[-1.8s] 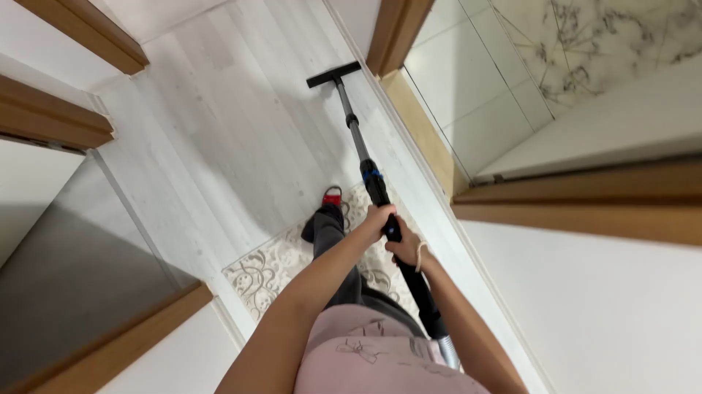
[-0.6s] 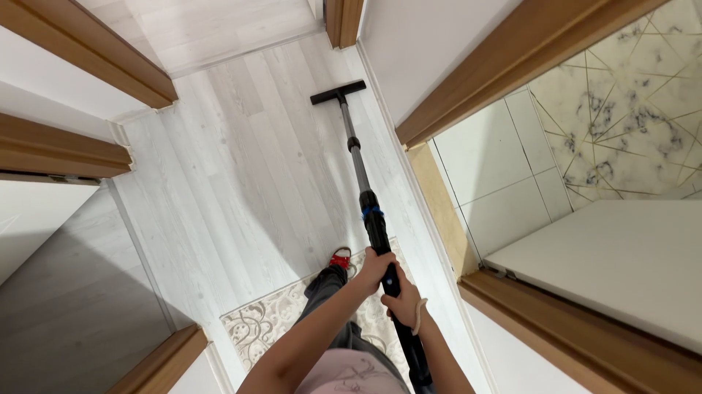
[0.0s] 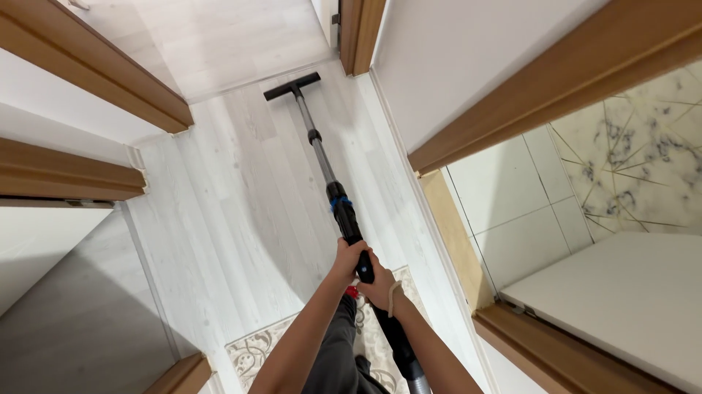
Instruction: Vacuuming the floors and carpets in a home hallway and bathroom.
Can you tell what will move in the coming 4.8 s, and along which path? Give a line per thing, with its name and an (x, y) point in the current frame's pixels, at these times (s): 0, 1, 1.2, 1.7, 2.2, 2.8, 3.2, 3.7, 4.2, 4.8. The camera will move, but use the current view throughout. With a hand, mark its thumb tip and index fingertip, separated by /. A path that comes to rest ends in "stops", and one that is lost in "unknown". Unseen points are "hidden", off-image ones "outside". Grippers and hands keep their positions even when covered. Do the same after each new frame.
black and silver vacuum cleaner wand with hose: (339, 199) (374, 205) (394, 226) (401, 321) outside (148, 306) (141, 317) outside outside outside
left hand: (366, 244)/(354, 240) (396, 243)/(385, 239) (417, 267)/(405, 260) (430, 358)/(419, 346) outside (187, 324)/(190, 321) (175, 346)/(180, 340) outside outside outside
right hand: (360, 286)/(372, 248) (390, 285)/(401, 250) (408, 308)/(420, 273) outside/(428, 367) outside (156, 391)/(166, 346) outside/(176, 350) outside outside outside

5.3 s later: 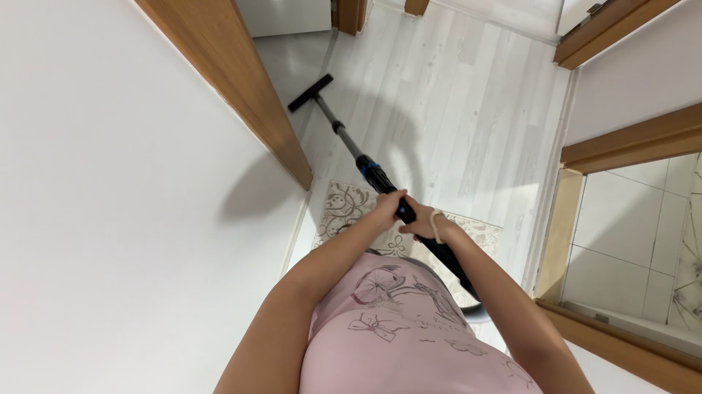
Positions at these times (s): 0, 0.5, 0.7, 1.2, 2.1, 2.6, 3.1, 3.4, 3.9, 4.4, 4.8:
black and silver vacuum cleaner wand with hose: (370, 170) (398, 211) (387, 192) (356, 102) (484, 159) (468, 202) (439, 290) (433, 331) outside outside outside
left hand: (404, 188)/(402, 194) (430, 220)/(432, 228) (410, 199)/(415, 206) (378, 119)/(374, 135) (514, 184)/(505, 190) (497, 216)/(498, 220) (469, 292)/(469, 290) (462, 332)/(463, 328) (463, 384)/(465, 382) outside outside
right hand: (399, 230)/(405, 191) (456, 276)/(446, 233) (435, 246)/(430, 207) (390, 136)/(394, 119) (518, 223)/(518, 187) (524, 267)/(506, 222) (510, 359)/(474, 307) outside/(467, 342) outside outside outside

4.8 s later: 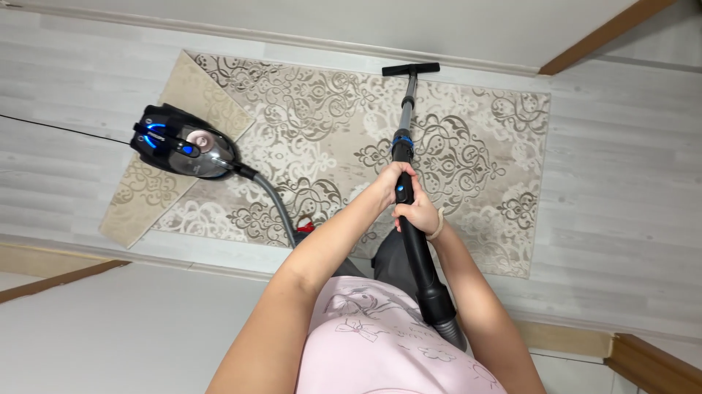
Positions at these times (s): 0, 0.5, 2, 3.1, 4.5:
black and silver vacuum cleaner wand with hose: (403, 144) (298, 119) (290, 133) (526, 288) (340, 145)
left hand: (412, 170)/(411, 171) (314, 144)/(315, 145) (319, 159)/(320, 160) (494, 320)/(490, 319) (304, 155)/(300, 152)
right hand: (395, 210)/(408, 171) (282, 181)/(306, 142) (314, 199)/(320, 160) (466, 337)/(501, 325) (266, 115)/(290, 145)

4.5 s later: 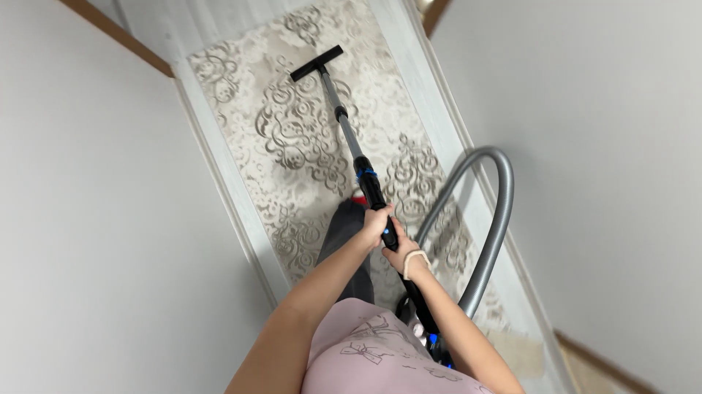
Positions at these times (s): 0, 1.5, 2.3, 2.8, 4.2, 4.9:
black and silver vacuum cleaner wand with hose: (365, 174) (369, 148) outside (376, 349) outside (307, 305)
left hand: (391, 203)/(389, 211) (376, 168)/(378, 179) outside outside outside (339, 333)/(339, 332)
right hand: (385, 251)/(396, 215) (372, 218)/(385, 187) outside outside outside (330, 392)/(341, 344)

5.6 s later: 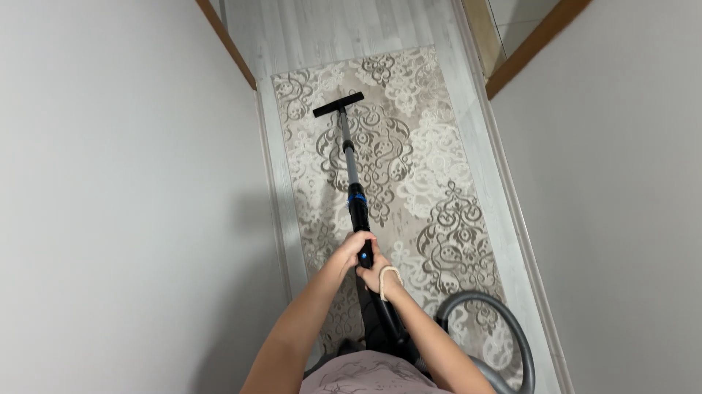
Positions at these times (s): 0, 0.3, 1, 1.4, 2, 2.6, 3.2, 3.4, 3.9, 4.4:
black and silver vacuum cleaner wand with hose: (356, 200) (354, 129) (328, 3) outside outside outside outside outside (405, 44) (436, 101)
left hand: (375, 237)/(374, 240) (370, 163)/(370, 168) (342, 31)/(347, 46) outside outside outside outside/(376, 5) outside/(382, 20) (414, 70)/(425, 85) (448, 126)/(456, 145)
right hand: (360, 270)/(377, 237) (356, 182)/(373, 156) (330, 34)/(345, 18) outside outside outside outside (389, 6)/outside (439, 85)/(440, 64) (471, 140)/(475, 122)

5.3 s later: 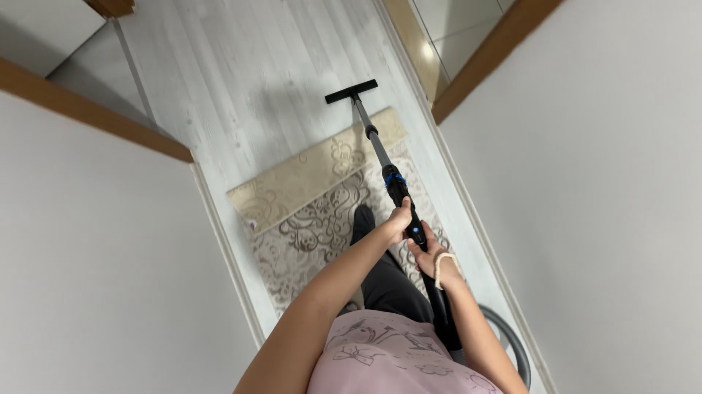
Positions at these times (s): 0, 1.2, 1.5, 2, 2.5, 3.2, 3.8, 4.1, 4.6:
black and silver vacuum cleaner wand with hose: (394, 181) outside outside outside outside outside outside outside outside
left hand: (407, 196)/(414, 213) outside outside outside outside outside outside outside outside
right hand: (408, 242)/(425, 220) outside outside outside outside outside outside (325, 53)/(320, 57) outside

